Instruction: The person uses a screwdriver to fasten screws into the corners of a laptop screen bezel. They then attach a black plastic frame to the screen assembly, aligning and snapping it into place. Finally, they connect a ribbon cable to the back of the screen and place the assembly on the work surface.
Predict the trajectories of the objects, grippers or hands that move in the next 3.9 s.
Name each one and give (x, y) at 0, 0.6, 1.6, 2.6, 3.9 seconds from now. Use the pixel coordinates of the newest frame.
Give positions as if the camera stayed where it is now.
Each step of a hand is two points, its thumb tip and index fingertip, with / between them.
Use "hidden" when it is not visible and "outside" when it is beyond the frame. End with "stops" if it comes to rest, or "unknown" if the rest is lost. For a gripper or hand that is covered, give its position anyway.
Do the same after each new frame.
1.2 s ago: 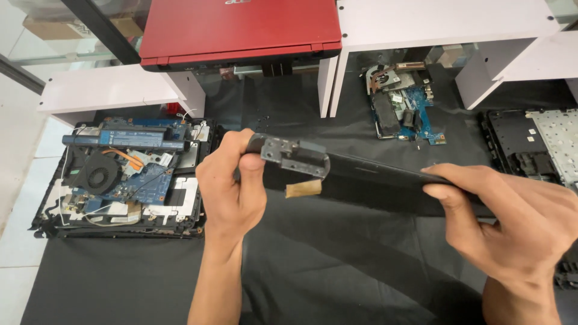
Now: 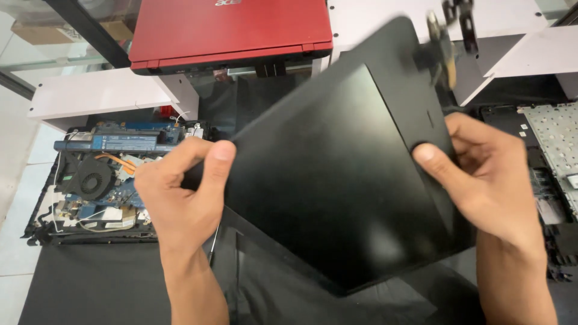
black Acer laptop screen assembly with hinges: (330, 172) (345, 193) (357, 180) (428, 113) (332, 193)
left hand: (223, 139)/(215, 161) (264, 157)/(253, 172) (229, 149)/(247, 166) (240, 132)/(253, 148) (246, 171)/(246, 169)
right hand: (419, 150)/(416, 143) (410, 148)/(402, 132) (482, 120)/(490, 93) outside/(555, 84) (413, 182)/(402, 179)

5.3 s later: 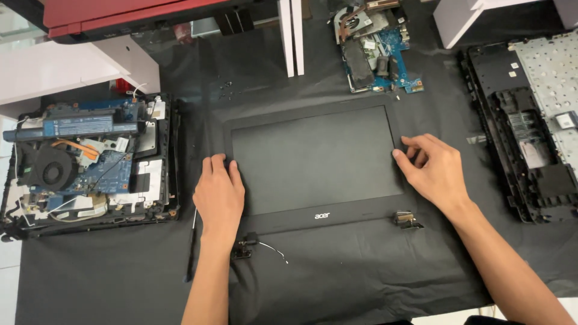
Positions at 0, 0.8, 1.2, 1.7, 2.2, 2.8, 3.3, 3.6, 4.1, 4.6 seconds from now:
left hand: (232, 162)/(222, 160) (223, 172)/(219, 169) (254, 178)/(252, 156) (390, 167)/(397, 135) (385, 174)/(397, 148) (285, 189)/(283, 157) (255, 256)/(255, 231) (254, 256)/(256, 230) (252, 248)/(256, 227) (252, 252)/(257, 234)
right hand: (397, 154)/(404, 141) (397, 151)/(401, 135) (402, 152)/(404, 138) (405, 157)/(406, 145) (401, 158)/(405, 147) (397, 164)/(396, 149) (410, 234)/(406, 211) (408, 236)/(408, 214) (413, 234)/(408, 216) (411, 233)/(398, 214)

